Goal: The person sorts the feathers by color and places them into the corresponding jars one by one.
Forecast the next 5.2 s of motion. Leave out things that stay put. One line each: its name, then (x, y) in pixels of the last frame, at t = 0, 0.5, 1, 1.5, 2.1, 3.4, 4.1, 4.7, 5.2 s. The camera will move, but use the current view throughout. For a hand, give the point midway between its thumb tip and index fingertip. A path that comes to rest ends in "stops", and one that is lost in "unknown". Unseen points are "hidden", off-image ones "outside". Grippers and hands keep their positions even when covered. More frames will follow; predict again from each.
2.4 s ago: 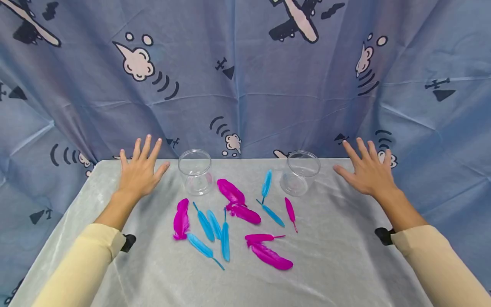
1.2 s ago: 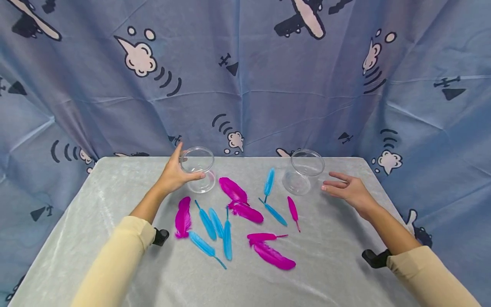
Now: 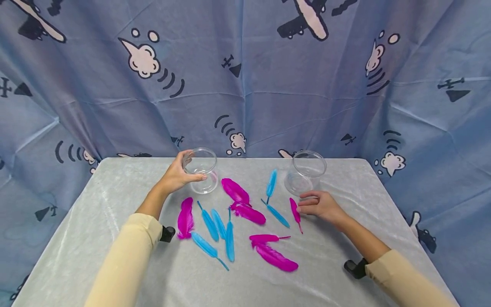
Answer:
small narrow magenta feather: (295, 212) (295, 213) (294, 213) (292, 214) (276, 193) (224, 137) (206, 154) (198, 173) (198, 173)
right hand: (306, 202) (301, 204) (299, 203) (296, 204) (284, 182) (238, 130) (218, 148) (217, 154) (246, 168)

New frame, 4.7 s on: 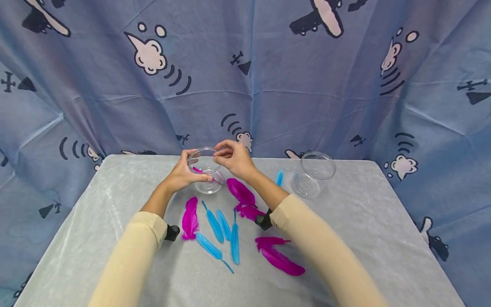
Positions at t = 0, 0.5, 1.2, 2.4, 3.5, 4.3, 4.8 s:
large fluffy magenta feather: (282, 262) (282, 262) (282, 262) (280, 262) (280, 262) (270, 219) (256, 188)
right hand: (224, 154) (253, 169) (282, 216) (284, 256) (283, 255) (278, 211) (265, 183)

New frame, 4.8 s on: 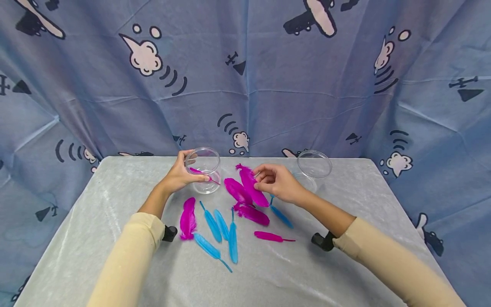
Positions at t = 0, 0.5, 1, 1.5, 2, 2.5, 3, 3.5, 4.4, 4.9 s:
large fluffy magenta feather: (252, 187) (233, 165) (217, 146) (203, 146) (200, 157) (203, 180) stops
right hand: (261, 182) (245, 161) (229, 142) (215, 141) (213, 152) (217, 156) (227, 161) (244, 180) (278, 222) (278, 233)

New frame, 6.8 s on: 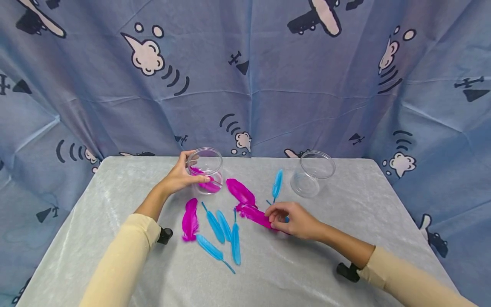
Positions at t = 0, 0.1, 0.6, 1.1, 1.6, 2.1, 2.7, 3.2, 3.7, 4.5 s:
small narrow magenta feather: (271, 223) (267, 217) (252, 177) (232, 157) (219, 144) (211, 146) (211, 155) (205, 178) hidden hidden
right hand: (276, 222) (274, 214) (261, 175) (242, 156) (229, 142) (221, 143) (221, 152) (223, 156) (246, 173) (270, 209)

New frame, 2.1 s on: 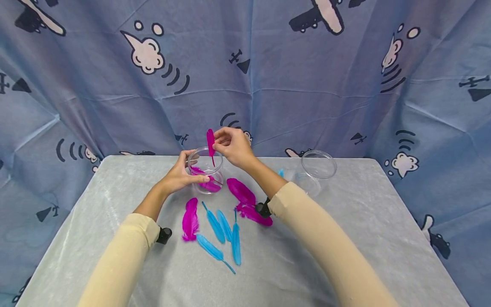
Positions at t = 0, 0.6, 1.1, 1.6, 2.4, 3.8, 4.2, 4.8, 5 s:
small narrow magenta feather: (211, 145) (212, 155) (206, 178) hidden hidden hidden hidden hidden hidden
large fluffy magenta feather: (255, 216) (255, 216) (255, 216) (255, 216) (255, 216) (256, 216) (258, 214) (251, 184) (246, 168)
right hand: (222, 142) (222, 152) (224, 155) (246, 173) (271, 209) (274, 212) (276, 210) (272, 181) (268, 165)

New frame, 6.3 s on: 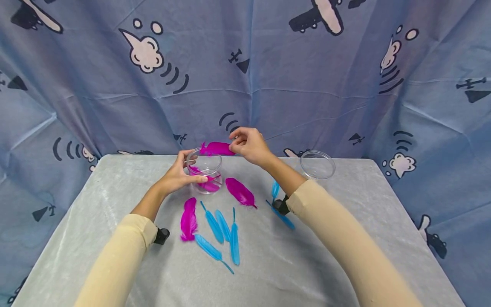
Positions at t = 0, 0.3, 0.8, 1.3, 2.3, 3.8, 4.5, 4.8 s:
large fluffy magenta feather: (218, 149) (212, 154) (213, 169) stops
broad magenta feather: (240, 192) (240, 192) (240, 192) (240, 192) (240, 192) (239, 192) (244, 178) (244, 158)
right hand: (238, 144) (232, 148) (227, 152) (239, 162) (254, 190) (254, 192) (258, 178) (258, 162)

